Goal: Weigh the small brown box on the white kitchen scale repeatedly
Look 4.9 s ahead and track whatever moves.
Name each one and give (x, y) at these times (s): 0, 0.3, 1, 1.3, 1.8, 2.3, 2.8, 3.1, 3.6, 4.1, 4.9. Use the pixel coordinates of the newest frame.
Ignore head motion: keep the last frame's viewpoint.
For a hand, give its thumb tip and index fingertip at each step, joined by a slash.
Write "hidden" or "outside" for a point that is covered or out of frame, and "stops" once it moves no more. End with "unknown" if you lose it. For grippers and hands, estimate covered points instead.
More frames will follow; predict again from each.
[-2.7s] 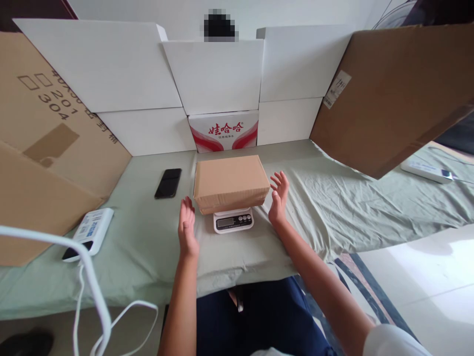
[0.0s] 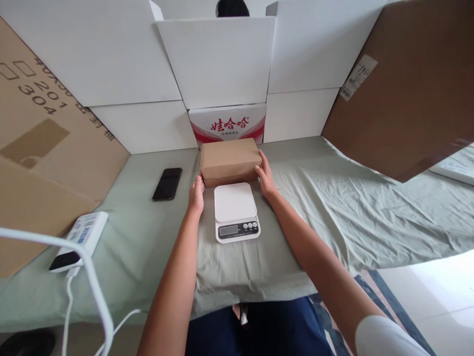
small brown cardboard box: (230, 161) (229, 154) (234, 186) (234, 186) (234, 187) (234, 187) (234, 187) (234, 187) (233, 165) (227, 159) (230, 162)
left hand: (195, 173)/(204, 170) (195, 177)/(201, 168) (193, 231)/(199, 206) (193, 230)/(199, 206) (175, 233)/(179, 204) (170, 234)/(178, 205) (173, 233)/(180, 205) (180, 232)/(188, 204) (184, 207)/(192, 187) (199, 175)/(203, 172) (187, 173)/(195, 169)
right hand: (256, 165)/(259, 150) (255, 168)/(263, 146) (267, 208)/(274, 179) unknown

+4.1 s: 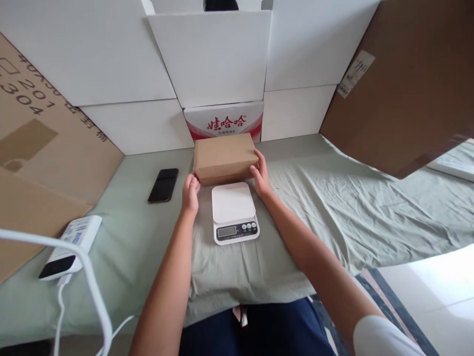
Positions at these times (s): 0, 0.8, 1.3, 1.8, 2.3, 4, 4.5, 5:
small brown cardboard box: (225, 158) (228, 161) (227, 157) (232, 169) (233, 187) (233, 185) (227, 157) (227, 161)
left hand: (196, 175)/(201, 172) (184, 173)/(192, 169) (194, 176)/(200, 169) (191, 207)/(194, 186) (193, 232)/(193, 206) (190, 232)/(192, 206) unknown
right hand: (251, 166)/(254, 150) (264, 162)/(266, 149) (253, 166)/(257, 148) (264, 190)/(276, 163) (267, 204)/(274, 177) (274, 198)/(273, 173) (251, 162)/(257, 144) (259, 161)/(266, 147)

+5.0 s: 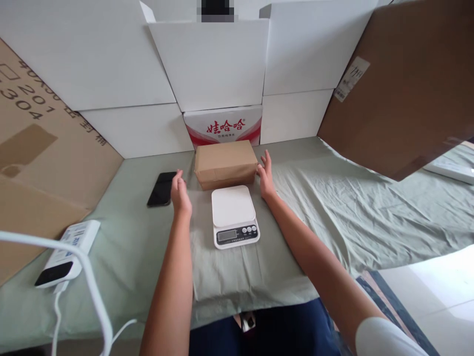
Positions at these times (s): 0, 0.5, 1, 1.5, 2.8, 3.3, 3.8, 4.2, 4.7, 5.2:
small brown cardboard box: (226, 164) (226, 163) (226, 161) (237, 185) (234, 186) (224, 161) (227, 164) (227, 163) (226, 160) (229, 189)
left hand: (181, 177)/(184, 170) (191, 176)/(194, 170) (194, 181)/(198, 174) (196, 224)/(199, 207) (189, 226)/(196, 205) (196, 181)/(199, 173) (188, 179)/(190, 171) (176, 179)/(197, 173) (170, 212)/(188, 189) (176, 241)/(190, 216)
right hand: (259, 164)/(265, 150) (255, 167)/(258, 152) (253, 168)/(256, 150) (272, 204)/(277, 178) (276, 198)/(274, 173) (250, 166)/(251, 153) (259, 164)/(265, 149) (256, 165)/(257, 151) (262, 190)/(271, 160) (266, 206)/(269, 178)

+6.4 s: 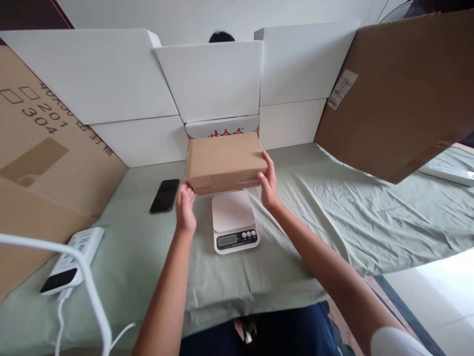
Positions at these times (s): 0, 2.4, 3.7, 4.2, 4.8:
small brown cardboard box: (225, 163) (230, 181) (229, 196) stops
left hand: (185, 194)/(193, 182) (191, 217)/(197, 200) (186, 236)/(193, 214) (185, 235)/(189, 214) (181, 237)/(187, 213)
right hand: (259, 176)/(262, 155) (259, 196)/(266, 172) (269, 205)/(266, 185) (270, 204)/(269, 183) (273, 204)/(271, 182)

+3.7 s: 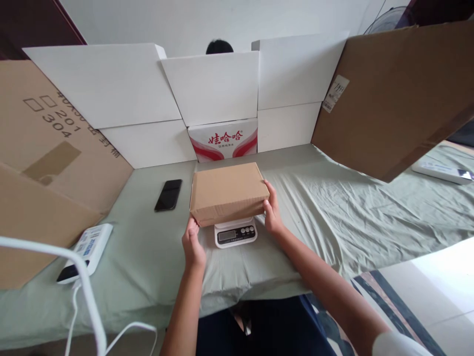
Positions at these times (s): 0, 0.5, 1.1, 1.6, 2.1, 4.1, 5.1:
small brown cardboard box: (228, 193) (228, 193) (229, 192) (229, 190) (222, 168) (224, 166) (228, 193)
left hand: (188, 228)/(194, 210) (188, 228)/(191, 210) (184, 229)/(189, 209) (186, 226)/(192, 206) (193, 182)/(199, 178) (197, 201)/(200, 188) (194, 231)/(196, 212)
right hand: (265, 200)/(262, 182) (266, 199)/(266, 180) (268, 199)/(267, 179) (268, 196)/(265, 177) (247, 172)/(248, 159) (247, 183)/(258, 160) (256, 209)/(263, 183)

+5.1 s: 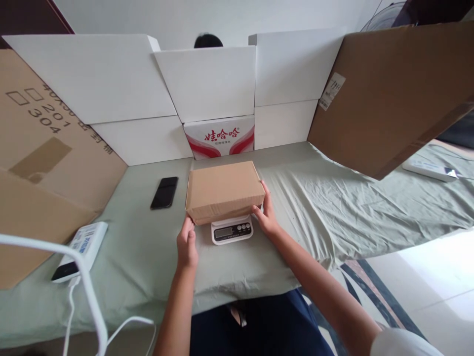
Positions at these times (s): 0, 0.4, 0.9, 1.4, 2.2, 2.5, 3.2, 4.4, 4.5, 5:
small brown cardboard box: (224, 191) (224, 191) (224, 190) (223, 188) (219, 168) (221, 168) (221, 169) (227, 168) (228, 180) (227, 191)
left hand: (191, 229)/(192, 210) (191, 229)/(191, 210) (182, 231)/(183, 209) (187, 227)/(189, 208) (192, 181)/(195, 182) (183, 181)/(188, 177) (191, 180)/(196, 177) (197, 204)/(199, 185) (196, 220)/(200, 198) (194, 228)/(198, 207)
right hand: (252, 206)/(259, 181) (253, 205)/(259, 181) (259, 204)/(266, 179) (258, 198)/(260, 175) (243, 170)/(245, 156) (250, 167)/(254, 154) (247, 169)/(249, 157) (257, 189)/(268, 163) (260, 201)/(270, 173) (257, 205)/(263, 180)

